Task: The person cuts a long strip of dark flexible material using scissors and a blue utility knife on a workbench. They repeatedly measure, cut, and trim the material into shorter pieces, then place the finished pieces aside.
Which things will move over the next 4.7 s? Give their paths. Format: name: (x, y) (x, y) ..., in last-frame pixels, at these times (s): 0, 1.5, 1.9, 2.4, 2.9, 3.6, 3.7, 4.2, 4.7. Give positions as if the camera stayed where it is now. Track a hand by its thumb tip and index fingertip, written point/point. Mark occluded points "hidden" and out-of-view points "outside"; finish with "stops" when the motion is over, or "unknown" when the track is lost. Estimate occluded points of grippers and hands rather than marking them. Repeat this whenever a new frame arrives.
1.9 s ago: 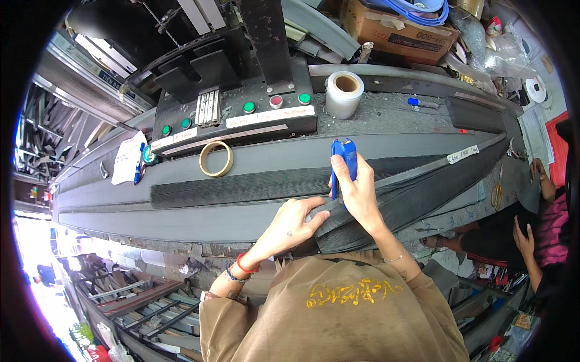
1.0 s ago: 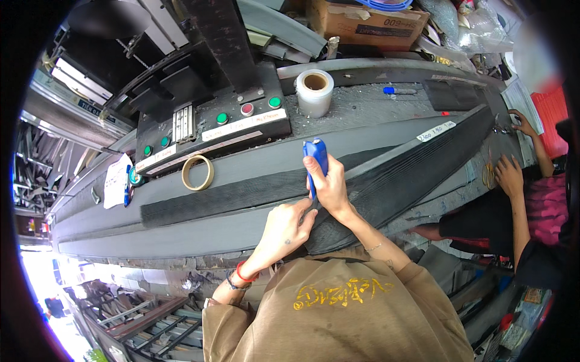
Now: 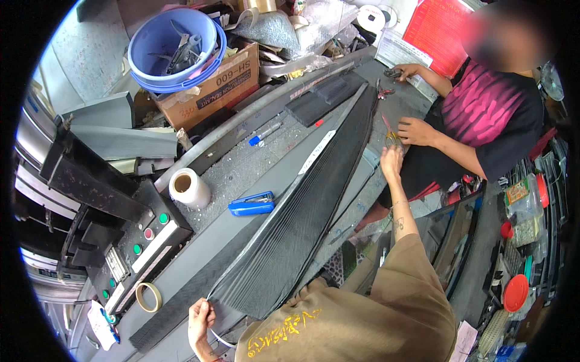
gold-handled scissors: (391, 136) (263, 323) (255, 323) (249, 316) (242, 311) (311, 253) (335, 239) (415, 229) (399, 235)
black pleated mesh bundle with grey edge and label: (304, 208) (269, 275) (281, 275) (281, 278) (282, 274) (342, 209) (348, 201) (365, 159) (351, 210)
thin light grey plastic strip: (216, 335) (222, 308) (233, 316) (231, 317) (229, 313) (261, 266) (277, 252) (290, 223) (227, 325)
left hand: (205, 302)/(210, 311) (219, 312)/(223, 317) (230, 321)/(237, 314) (228, 321)/(237, 323) (227, 317)/(237, 320) (274, 273)/(253, 263) (297, 265)/(267, 244) (290, 234)/(279, 216) (202, 267)/(184, 256)
right hand: (383, 147)/(390, 146) (289, 333)/(262, 318) (280, 325)/(246, 318) (263, 331)/(243, 313) (250, 325)/(241, 314) (308, 268)/(300, 249) (332, 253)/(324, 234) (415, 231)/(403, 218) (403, 233)/(387, 224)

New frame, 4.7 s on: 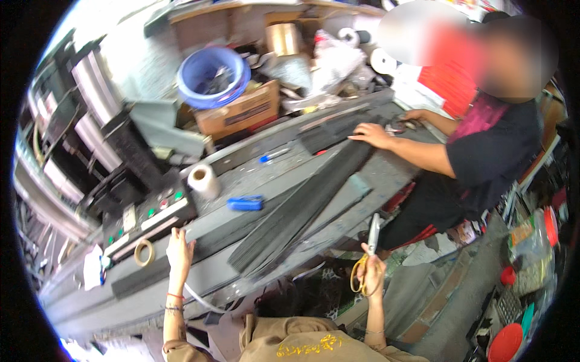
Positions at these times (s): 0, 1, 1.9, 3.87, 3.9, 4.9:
gold-handled scissors: (369, 256) (299, 247) (299, 240) (254, 193) stops
long black pleated mesh bundle: (213, 240) (208, 254) (209, 249) (152, 265) (152, 264) (151, 274)
thin light grey plastic strip: (198, 298) (165, 305) (149, 255) (137, 230) (138, 230) (157, 258)
left hand: (196, 244)/(185, 230) (188, 274)/(179, 264) (159, 282)/(156, 267) (138, 236)/(136, 231) (140, 236)/(139, 235) (158, 262)/(156, 261)
right hand: (373, 255)/(362, 247) (288, 246)/(290, 236) (285, 242)/(289, 231) (209, 248)/(210, 231) (209, 249)/(209, 231) (213, 242)/(222, 234)

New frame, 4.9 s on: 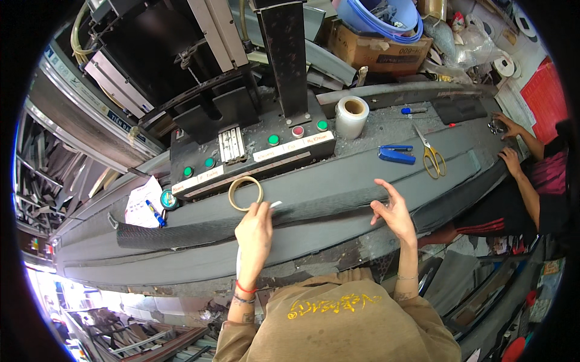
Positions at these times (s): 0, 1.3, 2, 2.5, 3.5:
long black pleated mesh bundle: (254, 224) hidden outside (150, 344) (136, 230)
thin light grey plastic strip: (274, 205) hidden hidden (128, 264) (139, 258)
left hand: (275, 211)/(271, 209) (65, 318)/(68, 329) unknown
right hand: (374, 196)/(374, 186) (264, 249)/(241, 236) (234, 293)/(188, 286) (260, 152)/(261, 128) (123, 220)/(122, 213)

